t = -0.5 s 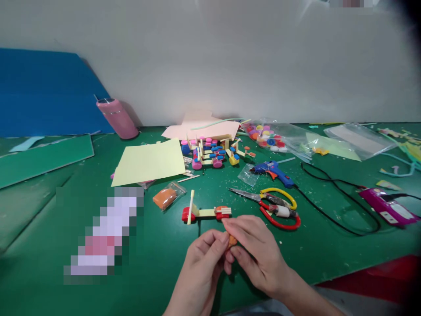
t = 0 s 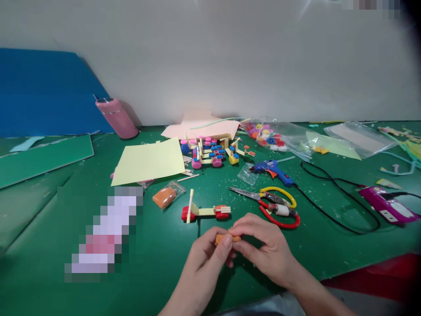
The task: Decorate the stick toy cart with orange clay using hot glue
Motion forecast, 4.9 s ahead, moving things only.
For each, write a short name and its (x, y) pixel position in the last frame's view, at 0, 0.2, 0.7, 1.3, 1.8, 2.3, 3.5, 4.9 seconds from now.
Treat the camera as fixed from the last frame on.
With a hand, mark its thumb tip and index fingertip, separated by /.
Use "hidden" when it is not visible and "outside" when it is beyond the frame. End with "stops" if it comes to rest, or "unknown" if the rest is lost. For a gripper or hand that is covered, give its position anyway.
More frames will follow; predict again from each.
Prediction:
orange clay piece: (232, 238) (232, 235) (239, 242) (246, 219) (248, 227) (250, 235) (250, 238) hidden
small rough orange clay lump: hidden hidden (218, 243) (204, 237) (195, 247) (208, 246) (224, 243) (171, 235)
left hand: (235, 236)/(238, 247) (232, 234)/(234, 251) (234, 243)/(233, 261) (213, 234)/(217, 225) (202, 242)/(206, 235) (212, 239)/(213, 226) (219, 239)/(221, 251) (161, 236)/(167, 222)
right hand: (236, 245)/(228, 236) (235, 254)/(226, 227) (235, 252)/(232, 247) (249, 218)/(246, 215) (246, 211)/(241, 213) (235, 232)/(225, 220) (230, 253)/(227, 214) (248, 211)/(238, 207)

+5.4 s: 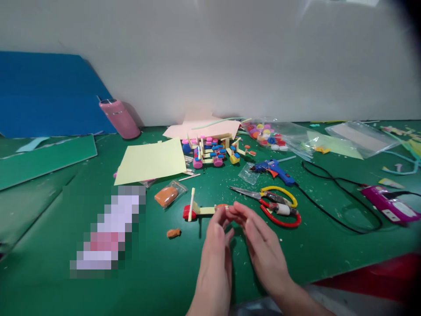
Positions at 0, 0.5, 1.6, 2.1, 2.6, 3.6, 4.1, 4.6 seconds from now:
left hand: (216, 222)/(224, 209) (237, 213)/(251, 200) (210, 197)/(229, 180) (205, 191)/(226, 175) (200, 195)/(217, 176) (205, 197)/(215, 178) (207, 205)/(217, 186) (208, 203)/(220, 183)
right hand: (247, 223)/(234, 207) (240, 226)/(241, 177) (209, 221)/(212, 170) (208, 227)/(211, 175) (201, 245)/(204, 189) (188, 256)/(193, 192) (194, 232)/(198, 179) (196, 230)/(199, 180)

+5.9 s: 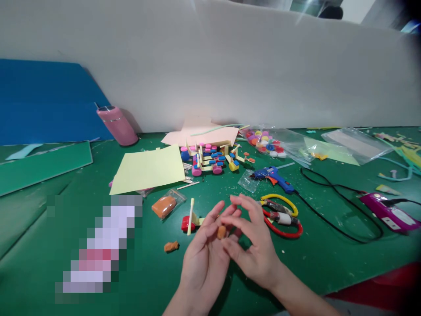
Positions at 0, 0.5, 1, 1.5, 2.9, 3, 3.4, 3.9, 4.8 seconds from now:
orange clay piece: (222, 232) (230, 236) (229, 248) (229, 250) hidden hidden hidden (230, 259) (226, 256)
left hand: (217, 219)/(221, 202) (216, 227)/(228, 227) (230, 244)/(234, 248) (229, 247)/(232, 251) (209, 227)/(233, 217) (209, 229)/(231, 216) (207, 231)/(235, 215) (206, 228)/(231, 215) (198, 231)/(229, 218)
right hand: (227, 236)/(222, 220) (230, 243)/(222, 228) (226, 264)/(220, 235) (227, 265)/(219, 238) (214, 306)/(220, 224) (201, 312)/(213, 230) (206, 300)/(213, 234) (252, 238)/(242, 217) outside/(208, 233)

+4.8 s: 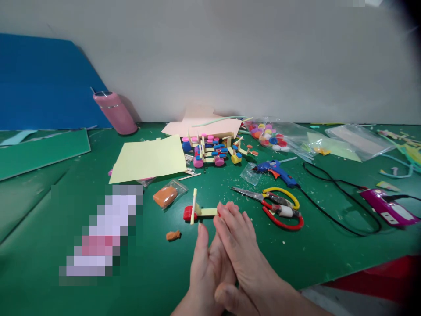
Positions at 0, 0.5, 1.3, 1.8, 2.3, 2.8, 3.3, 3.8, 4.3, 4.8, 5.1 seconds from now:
orange clay piece: (229, 245) (227, 244) (232, 259) (227, 252) (227, 253) (227, 254) (228, 254) (234, 263) (247, 260) (244, 258) (231, 239)
left hand: (202, 220)/(234, 208) (197, 215)/(225, 201) (194, 219)/(230, 204) (203, 222)/(232, 207) (197, 223)/(234, 205) (197, 220)/(231, 208) (192, 217)/(232, 205) (190, 219)/(230, 204) (246, 252)/(240, 255) (248, 253)/(241, 259) (229, 229)/(228, 237)
right hand: (204, 315)/(212, 222) (245, 245)/(238, 211) (237, 267)/(233, 258) (243, 257)/(234, 215) outside/(206, 228) outside/(204, 231) (236, 253)/(220, 234) (241, 269)/(236, 268) (246, 271)/(234, 219) (242, 268)/(229, 214) (237, 257)/(230, 211)

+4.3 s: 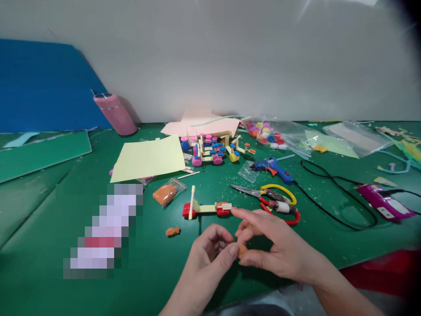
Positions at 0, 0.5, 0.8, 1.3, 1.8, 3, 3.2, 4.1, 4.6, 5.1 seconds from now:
orange clay piece: (241, 251) (239, 249) (227, 232) (228, 225) (230, 222) (226, 218) (226, 217) (230, 217) (225, 215) (228, 218)
left hand: (241, 244)/(236, 247) (243, 245)/(236, 251) (225, 223)/(224, 231) (219, 217)/(225, 219) (232, 219)/(233, 226) (230, 215)/(232, 221) (229, 214)/(231, 219) (212, 208)/(228, 219) (226, 214)/(233, 214) (222, 213)/(232, 215)
right hand: (241, 262)/(229, 212) (237, 259)/(225, 208) (232, 249)/(226, 206) (227, 234)/(220, 219) (226, 233)/(219, 217) (223, 235)/(217, 209) (224, 236)/(219, 204) (227, 227)/(222, 212) (224, 236)/(219, 204) (225, 230)/(220, 213)

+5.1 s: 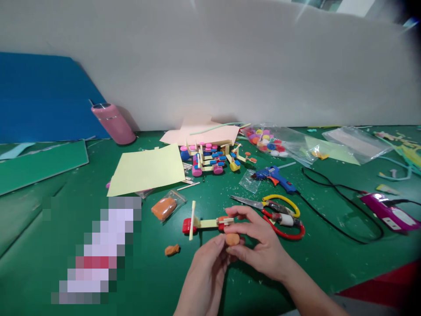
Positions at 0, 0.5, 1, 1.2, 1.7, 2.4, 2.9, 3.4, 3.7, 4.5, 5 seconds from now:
left hand: (226, 235)/(236, 235) (224, 237)/(234, 237) (236, 239)/(241, 241) (229, 240)/(238, 241) (227, 239)/(229, 242) (234, 240)/(234, 240) (234, 239)/(232, 240) (234, 241)/(232, 242) (233, 241)/(234, 242) (235, 242)/(236, 248) (228, 240)/(237, 246)
right hand: (230, 252)/(224, 233) (229, 254)/(222, 233) (229, 250)/(221, 236) (229, 251)/(222, 236) (227, 261)/(219, 225) (230, 249)/(226, 231) (228, 252)/(222, 236) (227, 257)/(223, 233) (229, 253)/(226, 235) stops

